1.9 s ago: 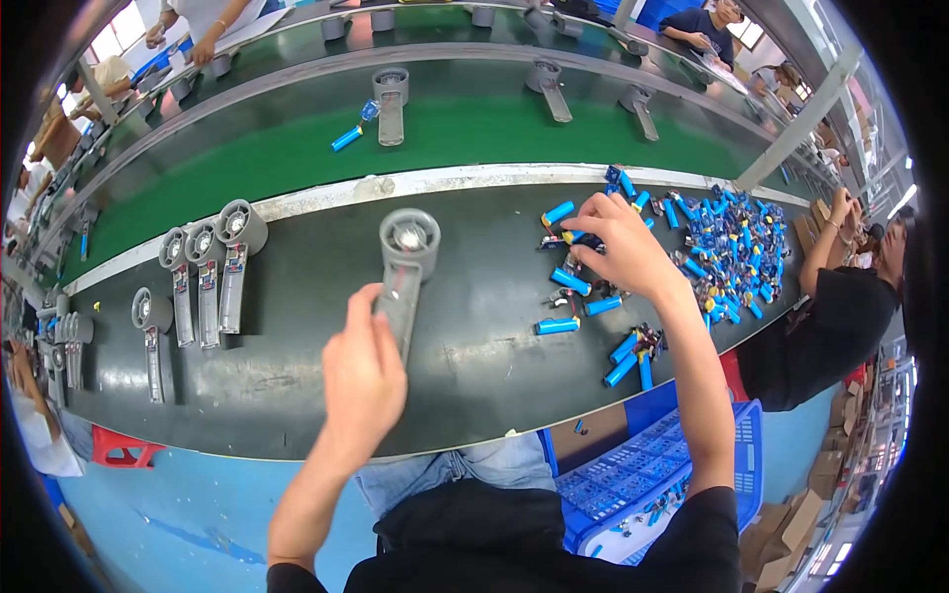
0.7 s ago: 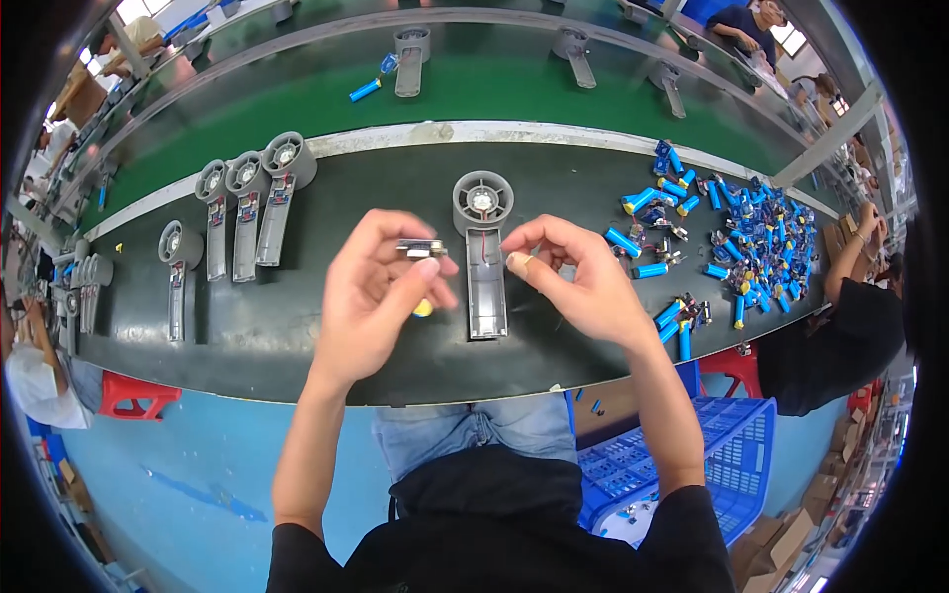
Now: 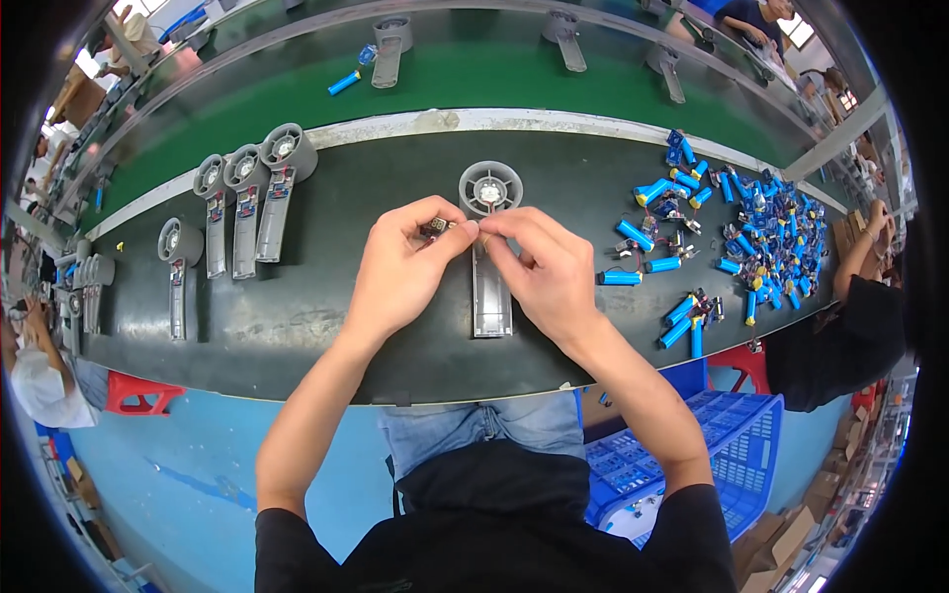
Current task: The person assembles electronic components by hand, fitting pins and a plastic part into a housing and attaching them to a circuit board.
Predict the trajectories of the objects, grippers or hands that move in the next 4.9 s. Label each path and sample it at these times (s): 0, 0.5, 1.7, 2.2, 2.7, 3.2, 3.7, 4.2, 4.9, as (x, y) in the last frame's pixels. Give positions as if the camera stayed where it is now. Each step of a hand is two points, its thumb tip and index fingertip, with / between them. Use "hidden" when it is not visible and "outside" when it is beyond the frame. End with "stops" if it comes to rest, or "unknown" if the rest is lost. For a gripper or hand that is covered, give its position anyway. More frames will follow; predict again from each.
grey fan housing: (491, 245) (491, 245) (491, 245) (477, 249) (420, 86) (414, 42) (382, 39) stops
grey fan housing: (565, 40) (565, 40) hidden hidden (487, 33) (494, 177) (509, 249) stops
blue battery with circuit board: (437, 228) (452, 251) (456, 258) (424, 265) (394, 91) (406, 50) (362, 71) stops
blue battery with circuit board: hidden hidden hidden hidden hidden hidden (677, 155) (639, 201) (411, 250)
left hand: (469, 233)/(468, 231) (454, 257)/(458, 223) (460, 271)/(472, 243) (469, 277)/(465, 243) (416, 111)/(405, 89) (418, 60)/(395, 44) (507, 232)/(501, 165) (522, 231)/(523, 154) (506, 279)/(516, 255)
right hand: (486, 244)/(487, 223) (490, 239)/(492, 226) (488, 248)/(491, 244) (496, 246)/(495, 235) (487, 48)/(492, 65) (506, 247)/(502, 257) (666, 162)/(679, 142) (686, 194)/(677, 139) (521, 283)/(525, 256)

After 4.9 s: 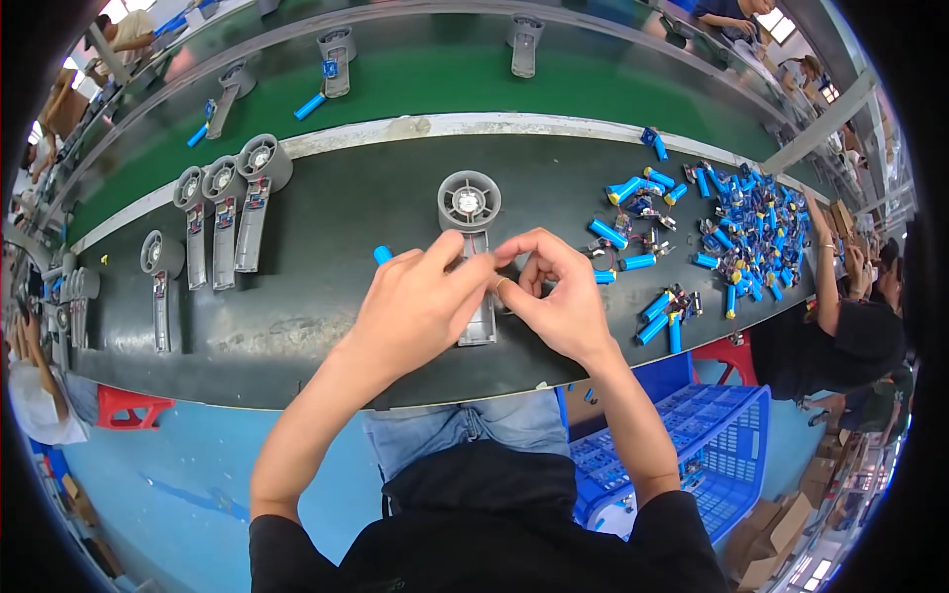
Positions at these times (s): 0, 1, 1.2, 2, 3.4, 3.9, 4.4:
grey fan housing: (472, 248) (472, 248) (472, 248) (472, 248) (472, 248) (472, 248) (475, 66)
blue battery with circuit board: (385, 256) (430, 266) (433, 264) (450, 257) (421, 293) (426, 265) (438, 58)
left hand: (480, 282)/(489, 258) (446, 263)/(447, 234) (451, 264)/(453, 231) (442, 278)/(460, 243) (430, 282)/(462, 251) (440, 276)/(462, 242) (447, 64)/(445, 59)
right hand: (496, 285)/(499, 259) (474, 253)/(473, 237) (469, 257)/(475, 240) (479, 261)/(480, 253) (485, 259)/(479, 258) (490, 283)/(511, 253) (487, 78)/(507, 61)

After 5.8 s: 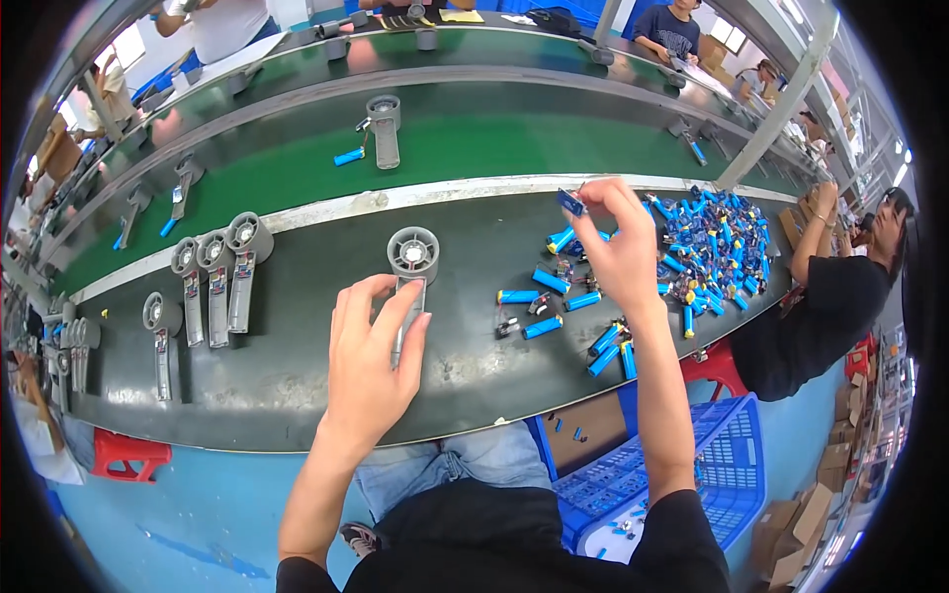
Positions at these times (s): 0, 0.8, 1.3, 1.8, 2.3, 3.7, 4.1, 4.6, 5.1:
grey fan housing: (411, 282) (405, 300) (405, 300) (405, 300) (405, 300) (405, 300) (405, 300) (405, 300) (428, 311)
blue battery with circuit board: (568, 216) (361, 333) (360, 327) (371, 301) (388, 332) (401, 329) (402, 334) (403, 331) (400, 319)
left hand: (417, 322)/(414, 285) (359, 336)/(365, 295) (378, 329)/(380, 306) (399, 294)/(401, 293) (391, 309)/(399, 288) (397, 322)/(400, 291) (395, 328)/(402, 300) (397, 328)/(404, 298) (389, 315)/(401, 281)
right hand: (569, 212)/(573, 201) (493, 334)/(493, 315) (433, 314)/(424, 301) (414, 307)/(408, 288) (416, 295)/(416, 286) (415, 304)/(415, 297) (416, 308)/(414, 304) (418, 310)/(414, 302) (440, 328)/(449, 301)

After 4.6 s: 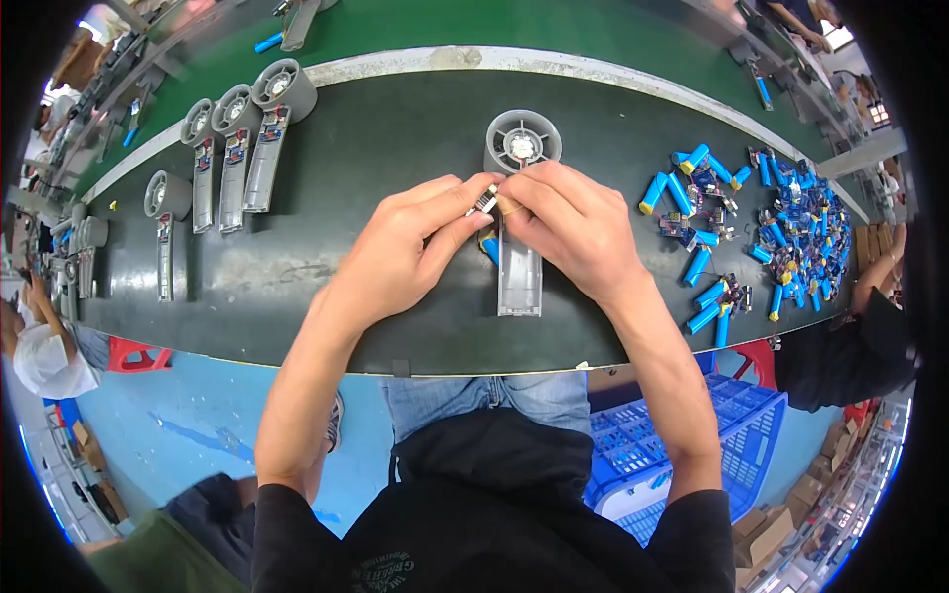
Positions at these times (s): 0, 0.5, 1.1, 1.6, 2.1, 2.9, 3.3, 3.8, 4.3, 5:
grey fan housing: (520, 211) (524, 208) outside outside outside outside outside outside hidden hidden
grey fan housing with battery and board: (759, 82) (759, 82) (759, 82) (727, 47) (660, 10) (509, 180) (511, 183) (521, 183) (533, 171) (541, 162)
blue battery with circuit board: (486, 228) (486, 211) outside outside outside outside outside outside hidden hidden
left hand: (479, 223)/(495, 184) (471, 204)/(496, 162) outside outside (546, 25)/(534, 52) (483, 191)/(477, 187) (500, 194)/(495, 185) (524, 250)/(509, 166) (513, 244)/(515, 173) (529, 241)/(538, 180)
right hand: (511, 203)/(512, 193) (530, 231)/(544, 199) outside (719, 73)/(747, 81) (624, 72)/(638, 81) (528, 202)/(525, 182) (526, 197)/(523, 179) (541, 170)/(533, 167) (580, 186)/(572, 180) (589, 174)/(590, 164)

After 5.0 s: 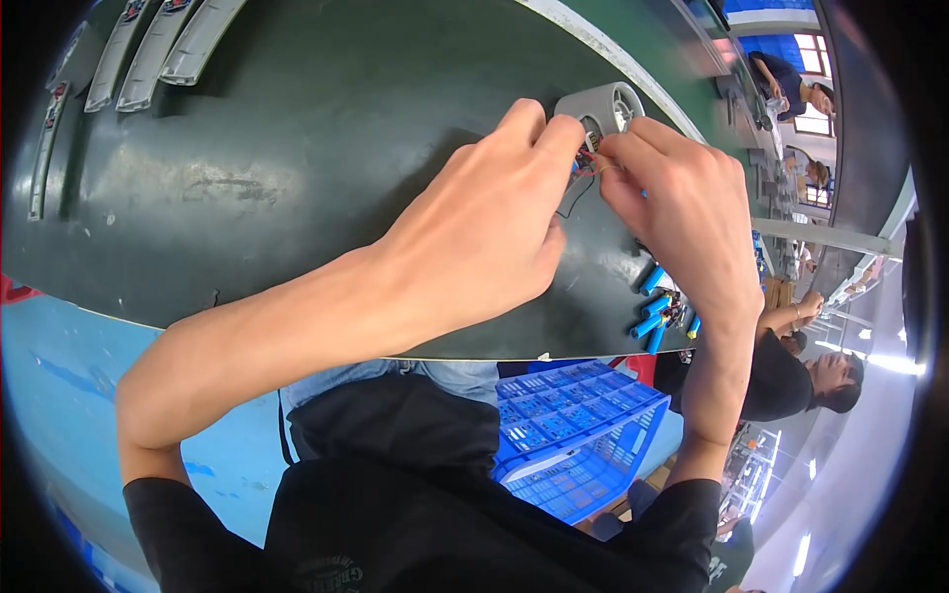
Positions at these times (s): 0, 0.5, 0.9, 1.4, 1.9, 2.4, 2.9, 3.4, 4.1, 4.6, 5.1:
grey fan housing with battery and board: (589, 136) (578, 132) (581, 134) (581, 135) (578, 135) (572, 138) (566, 142) (572, 142) (721, 122) (716, 106) (651, 91)
left hand: (533, 213)/(568, 151) (529, 207)/(555, 159) (529, 204)/(561, 147) (528, 197)/(558, 141) (525, 191)/(557, 138) (529, 186)/(546, 134) (526, 190)/(543, 132) (520, 185)/(550, 130) (517, 176)/(575, 104) (549, 86)/(557, 119) (547, 108)/(549, 74)
right hand: (612, 166)/(618, 157) (616, 165)/(621, 155) (609, 161)/(617, 152) (619, 165)/(613, 146) (622, 162)/(614, 142) (619, 169)/(608, 145) (613, 169)/(602, 146) (612, 168)/(600, 146) (679, 137)/(681, 59) (603, 192)/(735, 107) (560, 193)/(673, 110)

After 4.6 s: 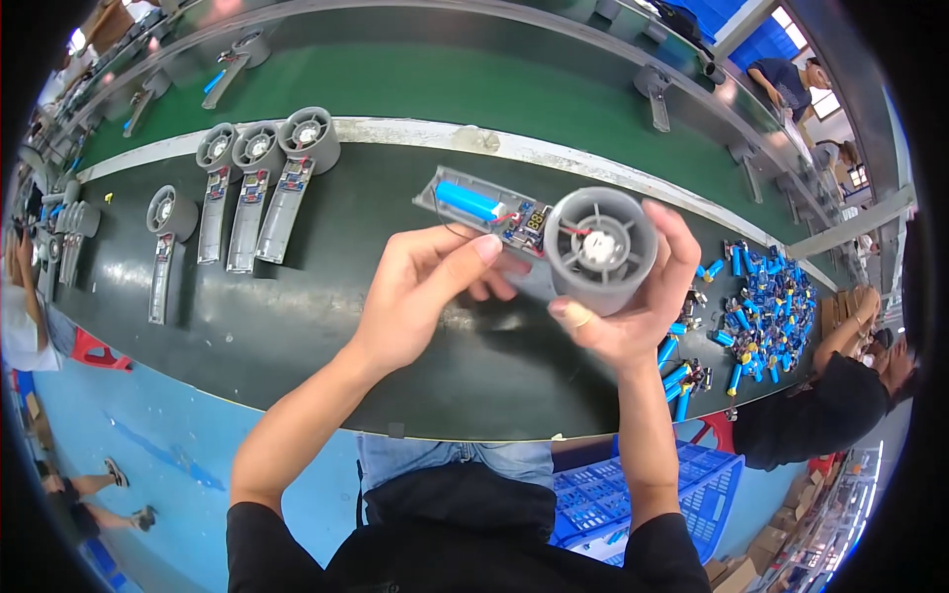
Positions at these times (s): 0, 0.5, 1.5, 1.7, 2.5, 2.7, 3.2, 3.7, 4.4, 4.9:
grey fan housing with battery and board: (552, 237) (515, 250) (553, 253) (550, 275) (544, 280) (541, 292) (556, 287) (556, 300) (555, 305) (512, 225)
left hand: (488, 244)/(510, 260) (489, 261)/(491, 233) (475, 268)/(478, 232) (493, 291)/(516, 264) (497, 314)/(506, 256) (509, 327)/(518, 264) (520, 321)/(532, 274) (512, 332)/(538, 290) (515, 340)/(531, 298) (485, 256)/(485, 220)
right hand: (543, 307)/(643, 190) (525, 311)/(570, 231) (568, 320)/(595, 199) (566, 333)/(586, 208) (572, 324)/(575, 210) (577, 330)/(566, 216) (709, 273)/(588, 184) (722, 317)/(588, 196) (709, 336)/(587, 201) (725, 183)/(603, 125)

